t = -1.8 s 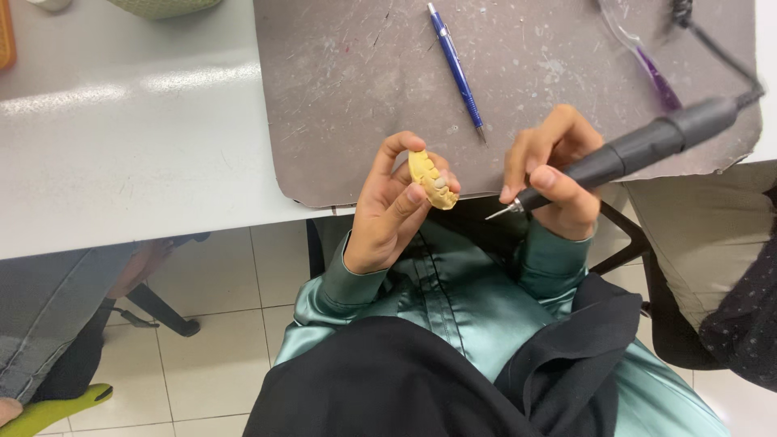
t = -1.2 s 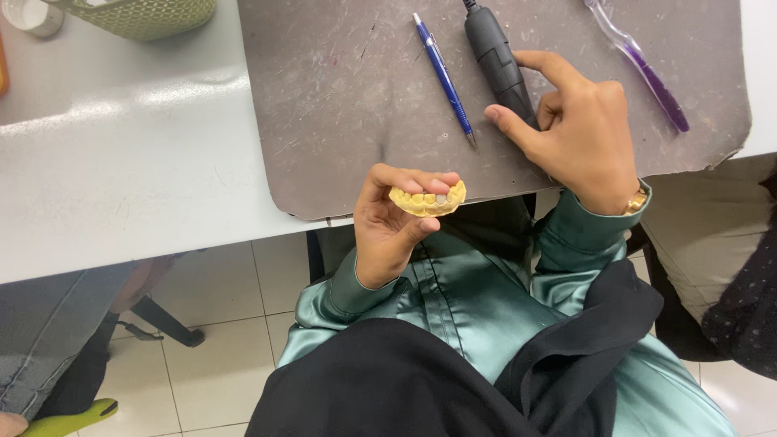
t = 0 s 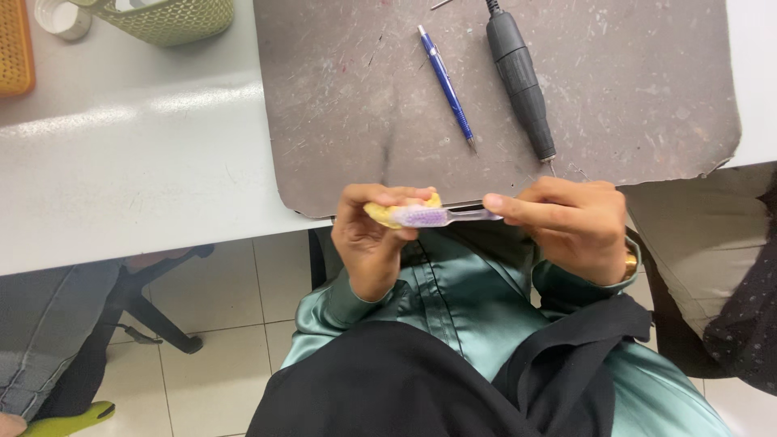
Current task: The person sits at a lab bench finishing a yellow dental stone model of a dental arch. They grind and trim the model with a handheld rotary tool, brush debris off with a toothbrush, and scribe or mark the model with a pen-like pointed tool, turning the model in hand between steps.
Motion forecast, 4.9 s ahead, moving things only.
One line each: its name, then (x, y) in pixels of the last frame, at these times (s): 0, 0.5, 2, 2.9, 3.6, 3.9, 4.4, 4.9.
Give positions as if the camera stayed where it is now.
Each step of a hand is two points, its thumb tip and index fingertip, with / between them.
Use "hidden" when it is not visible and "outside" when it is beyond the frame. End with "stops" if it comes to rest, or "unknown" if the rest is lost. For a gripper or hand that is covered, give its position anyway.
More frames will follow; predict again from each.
yellow dental arch model: (396, 214) (418, 219) (399, 222) (401, 228) (422, 237) (425, 237) (424, 235) (435, 244)
purple and clear toothbrush: (488, 215) (469, 226) (520, 204) (502, 220) (582, 67) (571, 88) stops
small off-white tooth crown: hidden hidden (415, 219) hidden (431, 234) (430, 234) (429, 236) (456, 237)
left hand: (410, 228)/(389, 198) (424, 237)/(406, 207) (415, 237)/(390, 209) (419, 239)/(397, 209) (433, 257)/(404, 228) (447, 254)/(403, 240) (448, 255)/(405, 247) (451, 253)/(421, 226)
right hand: (506, 214)/(489, 194) (499, 220)/(484, 206) (526, 204)/(521, 187) (509, 219)/(501, 204) (612, 93)/(614, 61) (501, 257)/(484, 206) (460, 286)/(429, 242) (462, 276)/(425, 202)

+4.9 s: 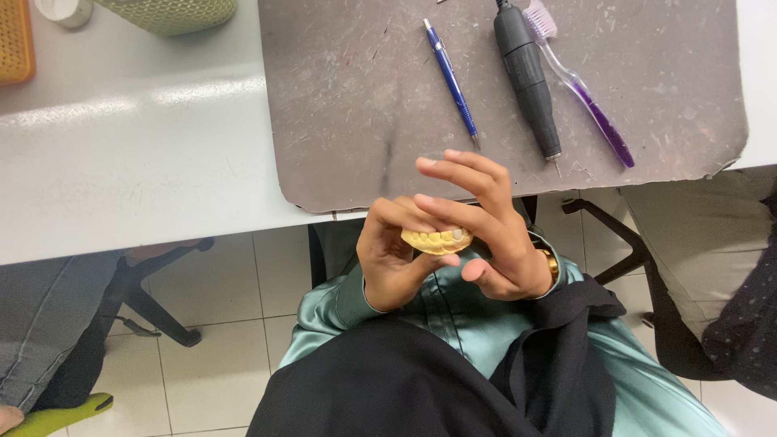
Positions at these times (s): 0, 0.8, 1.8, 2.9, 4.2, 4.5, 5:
yellow dental arch model: (437, 242) (445, 262) (446, 259) (444, 272) (438, 264) (441, 263) (454, 263)
small off-white tooth crown: (458, 234) (464, 258) (457, 260) (458, 280) (448, 260) stops
left hand: (452, 251)/(423, 223) (459, 264)/(429, 239) (429, 273)/(453, 228) (424, 293)/(451, 241) (451, 285)/(398, 247) (463, 281)/(397, 252) (463, 296)/(434, 240)
right hand: (463, 274)/(428, 199) (467, 260)/(430, 243) (482, 293)/(463, 225) (462, 307)/(472, 265) (462, 281)/(449, 244) (461, 271)/(454, 231) (472, 293)/(466, 241)

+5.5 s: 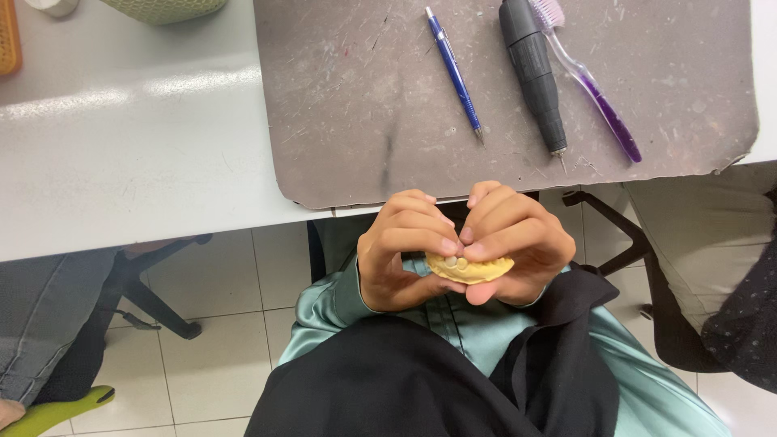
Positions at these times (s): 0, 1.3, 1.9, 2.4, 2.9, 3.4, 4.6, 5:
yellow dental arch model: (469, 267) (447, 267) (447, 255) (446, 248) (447, 247) (452, 243) (450, 212) (432, 194)
small off-white tooth crown: (450, 261) (446, 269) hidden hidden (448, 267) (455, 260) (443, 218) (442, 200)
left hand: (468, 289)/(442, 241) (467, 286)/(441, 253) (445, 279)/(434, 257) (448, 274)/(434, 257) (458, 273)/(426, 250) (465, 266)/(437, 246) (450, 234)/(433, 203) (437, 209)/(408, 173)
right hand: (471, 307)/(478, 251) (470, 277)/(467, 252) (449, 277)/(461, 263) (452, 270)/(470, 263) (462, 261)/(478, 255) (477, 256)/(479, 236) (527, 183)/(556, 152) (608, 113)/(612, 85)

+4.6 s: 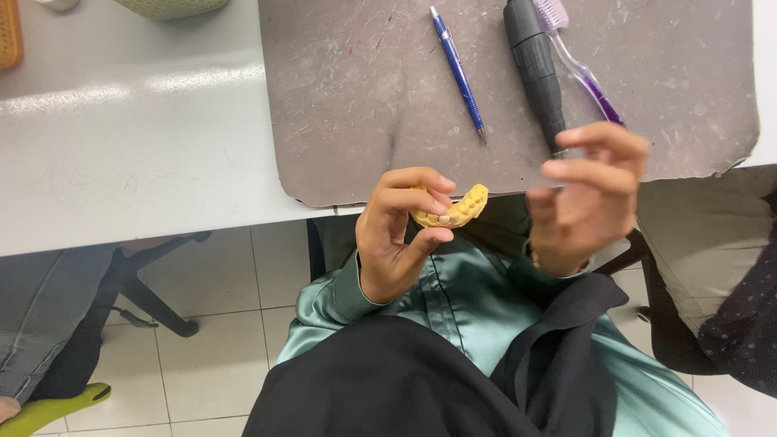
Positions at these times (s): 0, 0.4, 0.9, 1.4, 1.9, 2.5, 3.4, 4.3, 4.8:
yellow dental arch model: (452, 212) (433, 194) (436, 194) (424, 185) (423, 187) (419, 178) (421, 179) (408, 188) (408, 189)
purple and clear toothbrush: (588, 79) (590, 80) (685, 197) (636, 54) (673, 39) stops
blue mechanical pencil: (459, 74) (459, 74) (459, 74) (459, 74) (453, 76) (600, 141) (539, 178) (494, 218) (488, 218)
small off-white tooth crown: (444, 218) (443, 200) (451, 202) (438, 192) (437, 192) (433, 189) (469, 171) (454, 135) (454, 135)
left hand: (451, 234)/(435, 203) (438, 209)/(409, 172) (443, 210)/(410, 166) (433, 201)/(392, 159) (432, 207)/(386, 152) (417, 188)/(392, 148) (422, 192)/(408, 146) (381, 179)/(402, 147) (383, 180)/(404, 150)
right hand: (528, 184)/(558, 154) (609, 116)/(614, 88) (582, 161)/(595, 150) (637, 85)/(651, 46) (472, 117)/(461, 66) (546, 126)/(555, 129) (471, 168)/(510, 170) (464, 202)/(475, 194) (454, 207)/(466, 199)

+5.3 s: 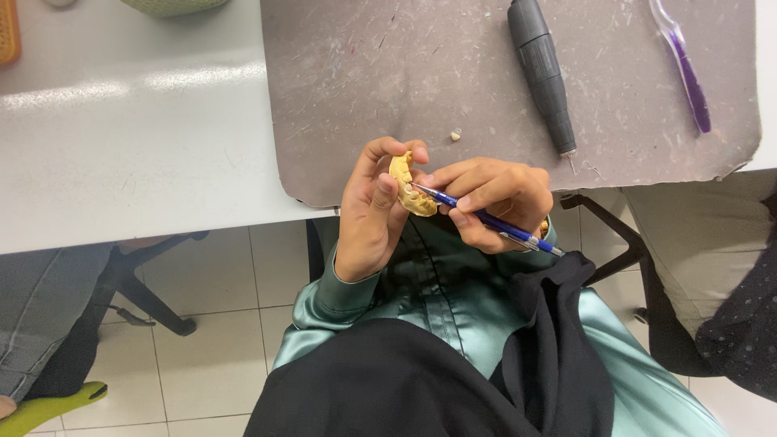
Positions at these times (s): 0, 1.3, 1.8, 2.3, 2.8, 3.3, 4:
blue mechanical pencil: (488, 218) (523, 155) (535, 178) (509, 189) stops
small off-white tooth crown: (455, 136) (455, 136) (465, 161) (440, 179) (437, 183) (436, 186) hidden
left hand: (384, 177)/(403, 149) (413, 186)/(395, 164) (425, 193)/(400, 155) (422, 194)/(396, 169) (424, 196)/(398, 169) (427, 195)/(404, 168) (428, 192)/(407, 161)
right hand: (455, 204)/(467, 195) (478, 142)/(494, 133) (472, 165)/(500, 162) (447, 179)/(475, 175) (445, 180)/(473, 180) (442, 186)/(468, 185) (445, 183)/(473, 181)

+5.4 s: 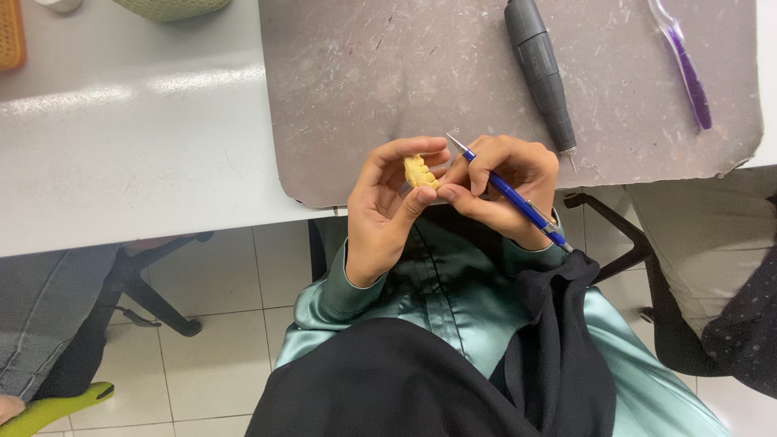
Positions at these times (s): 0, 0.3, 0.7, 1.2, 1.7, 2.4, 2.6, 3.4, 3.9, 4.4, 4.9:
yellow dental arch model: (420, 175) (420, 175) (425, 173) (426, 174) (421, 172) (424, 174) (425, 174) (425, 176) (417, 174) (404, 158) (427, 137)
blue mechanical pencil: (509, 193) (508, 193) (513, 191) (514, 190) (510, 189) (512, 193) (513, 194) (511, 196) (515, 196) (524, 198) (526, 212)
small off-white tooth crown: hidden hidden hidden hidden hidden hidden hidden hidden (444, 193) (456, 198) (459, 210)
left hand: (431, 192)/(424, 145) (432, 192)/(425, 144) (435, 190)/(430, 140) (433, 191)/(429, 141) (429, 187)/(425, 137) (431, 192)/(428, 137) (433, 195)/(425, 141) (432, 198)/(422, 137) (425, 192)/(406, 134) (428, 171)/(413, 158) (447, 156)/(447, 147)
right hand: (446, 187)/(477, 187) (446, 189)/(476, 187) (451, 186)/(484, 182) (452, 187)/(486, 181) (448, 184)/(479, 178) (446, 194)/(484, 186) (448, 197)/(484, 189) (446, 200)/(482, 195) (449, 194)/(487, 191) (465, 203)/(503, 196) (463, 212)/(509, 208)

